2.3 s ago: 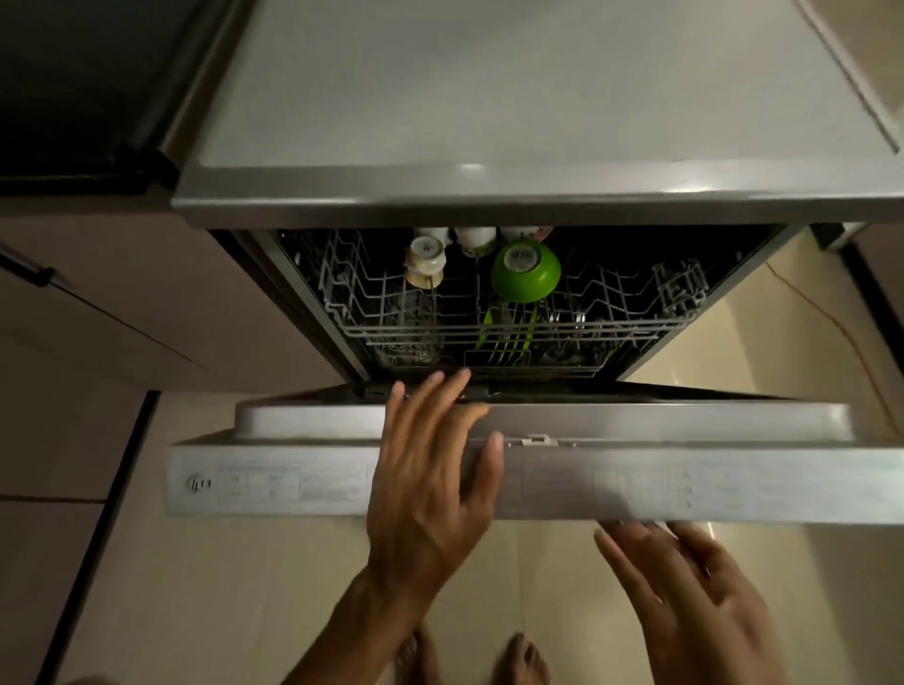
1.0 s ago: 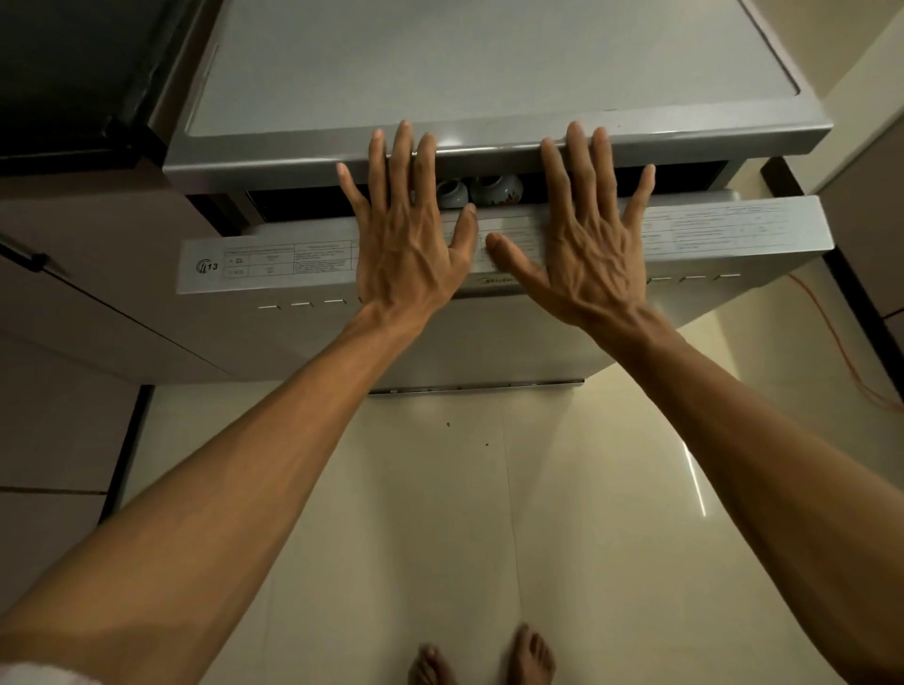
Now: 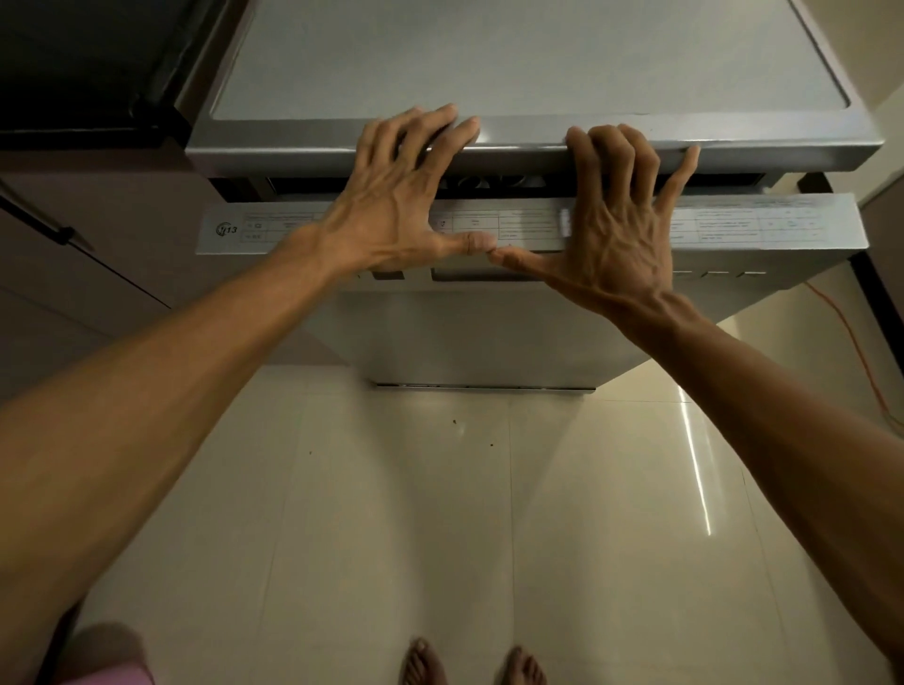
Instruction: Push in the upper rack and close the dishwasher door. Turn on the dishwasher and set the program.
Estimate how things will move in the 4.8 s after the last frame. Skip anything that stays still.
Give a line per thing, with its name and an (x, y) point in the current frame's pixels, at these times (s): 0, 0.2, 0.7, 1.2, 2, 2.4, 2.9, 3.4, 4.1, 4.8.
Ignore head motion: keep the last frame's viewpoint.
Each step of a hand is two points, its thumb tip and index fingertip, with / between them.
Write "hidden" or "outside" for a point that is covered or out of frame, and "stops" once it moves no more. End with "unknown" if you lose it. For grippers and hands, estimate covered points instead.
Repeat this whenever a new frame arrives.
silver dishwasher door: (494, 299) (494, 296) (494, 283) (494, 274) (494, 282) stops
left hand: (492, 243)/(468, 120) (491, 259)/(469, 122) (508, 232)/(467, 125) (500, 194)/(470, 116) (489, 154)/(485, 84) (482, 90)/(481, 50) outside outside stops
right hand: (495, 247)/(572, 135) (494, 251)/(572, 137) (509, 227)/(563, 118) (498, 204)/(557, 112) (510, 176)/(543, 76) (494, 111)/(525, 40) outside outside outside outside

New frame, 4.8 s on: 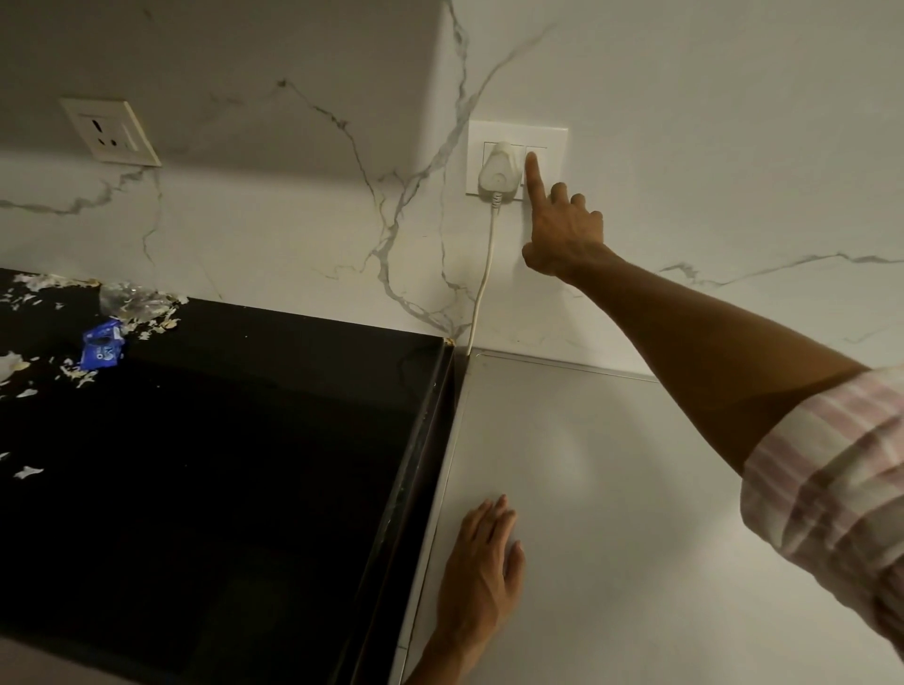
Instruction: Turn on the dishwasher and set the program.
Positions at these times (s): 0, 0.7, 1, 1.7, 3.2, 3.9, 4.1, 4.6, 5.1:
left hand: (523, 548)/(517, 514) (521, 546)/(515, 514) (520, 544)/(513, 513) (522, 586)/(507, 537) outside outside outside outside outside
right hand: (536, 252)/(536, 156) (535, 274)/(533, 187) (548, 317)/(551, 252) (569, 587)/(576, 540) outside outside stops

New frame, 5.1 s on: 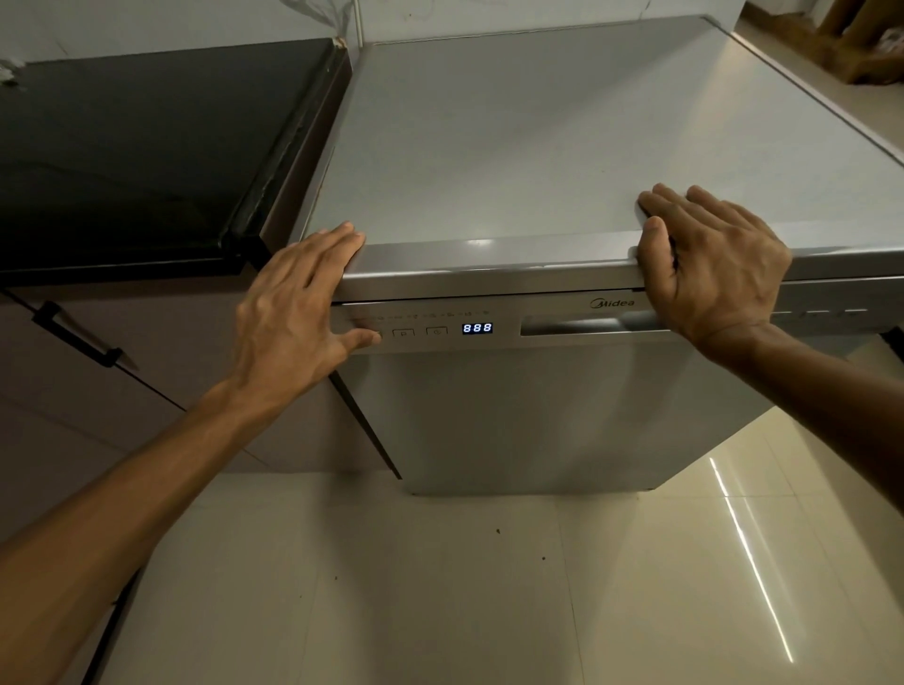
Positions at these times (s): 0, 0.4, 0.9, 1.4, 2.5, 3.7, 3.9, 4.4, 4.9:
left hand: (383, 340)/(350, 230) (397, 337)/(348, 232) (403, 333)/(345, 233) (407, 331)/(346, 232) (400, 282)/(349, 231) (388, 268)/(353, 237) stops
right hand: (662, 214)/(653, 194) (662, 213)/(653, 193) (662, 213)/(651, 194) (661, 212)/(650, 194) (776, 310)/(825, 209) (854, 320)/(887, 210) (853, 321)/(884, 211) (848, 325)/(884, 210) (815, 320)/(872, 227)

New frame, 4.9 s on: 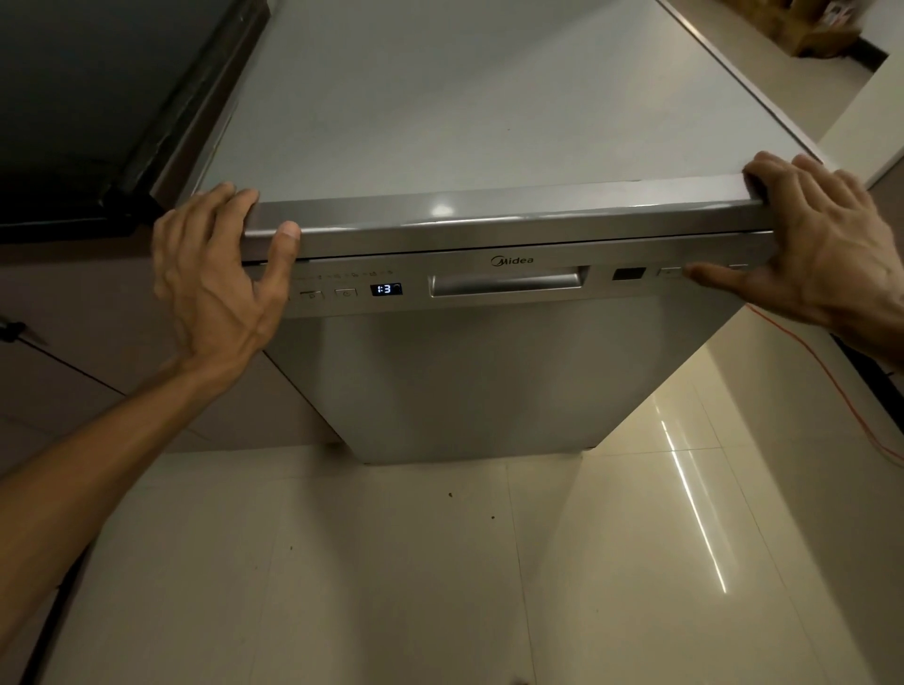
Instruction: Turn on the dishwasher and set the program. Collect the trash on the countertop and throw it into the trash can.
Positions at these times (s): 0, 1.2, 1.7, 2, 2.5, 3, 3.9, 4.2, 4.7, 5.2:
left hand: (281, 225)/(243, 192) (295, 204)/(259, 159) (299, 201)/(261, 157) (298, 195)/(256, 150) (282, 174)/(273, 198) (298, 196)/(247, 139) outside outside outside outside
right hand: (691, 272)/(746, 183) (507, 178)/(534, 138) (495, 179)/(534, 166) (492, 178)/(532, 174) (488, 174)/(524, 161) (453, 192)/(463, 139) outside outside outside outside

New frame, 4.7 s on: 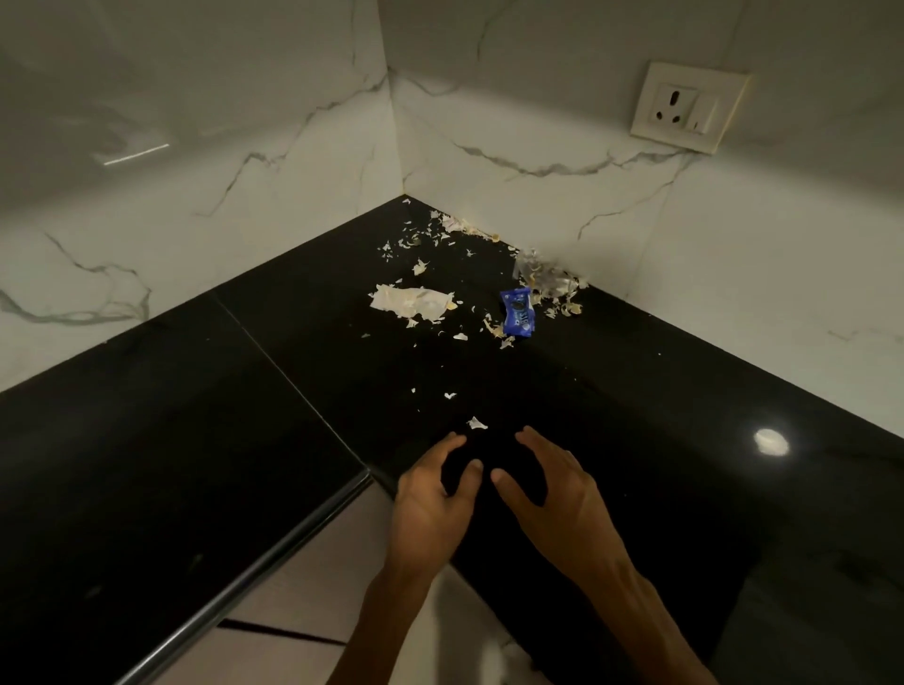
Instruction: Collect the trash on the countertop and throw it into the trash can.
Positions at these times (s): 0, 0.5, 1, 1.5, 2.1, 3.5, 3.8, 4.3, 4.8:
white tissue paper: (412, 302) (412, 302) (412, 302) (412, 302) (413, 291) (450, 276) stops
left hand: (473, 459)/(464, 431) (432, 453)/(401, 420) (424, 360)/(403, 338) (416, 335)/(397, 308) (400, 312)/(374, 290) (278, 287)/(248, 285) (321, 273)/(296, 263) (402, 292)/(392, 280) (413, 301)/(401, 280)
right hand: (498, 467)/(518, 423) (460, 459)/(511, 426) (434, 364)/(473, 349) (431, 339)/(463, 318) (395, 344)/(410, 322) (428, 317)/(440, 307) stops

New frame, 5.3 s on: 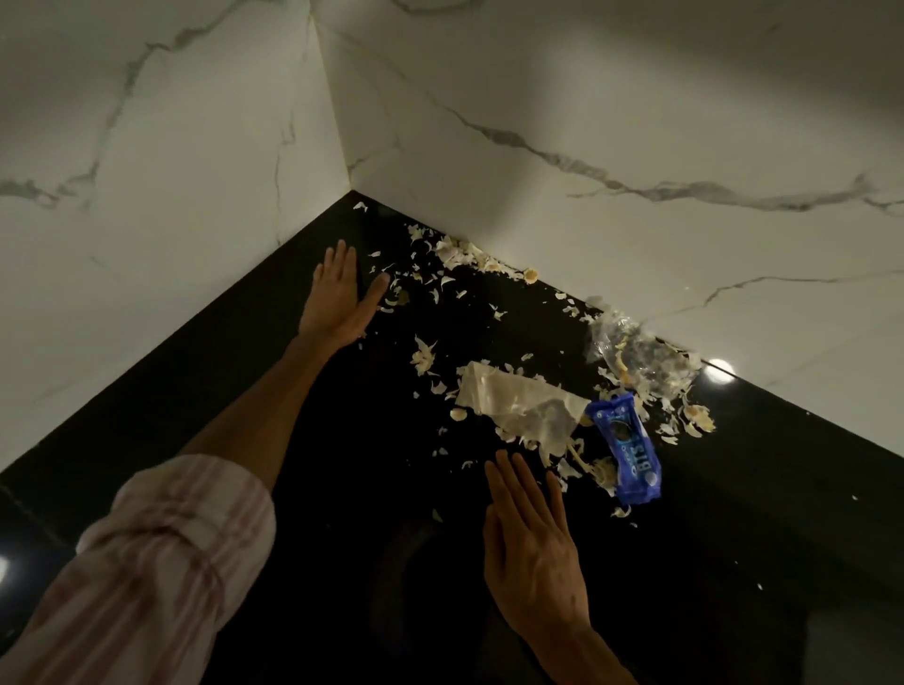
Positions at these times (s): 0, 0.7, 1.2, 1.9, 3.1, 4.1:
white tissue paper: (523, 407) (523, 407) (538, 419) (524, 414) stops
garlic peel scraps: (441, 263) (443, 259) (518, 324) (489, 358) (492, 333) (486, 335)
left hand: (386, 276)/(351, 250) (428, 236)/(398, 208) (504, 375)/(493, 336) (441, 349)/(373, 324) (450, 349)/(389, 317) (448, 349)/(389, 318)
right hand: (493, 507)/(493, 462) (493, 499)/(489, 458) (486, 510)/(489, 466) (457, 283)/(460, 260) (442, 260)/(448, 269) (387, 267)/(384, 296)

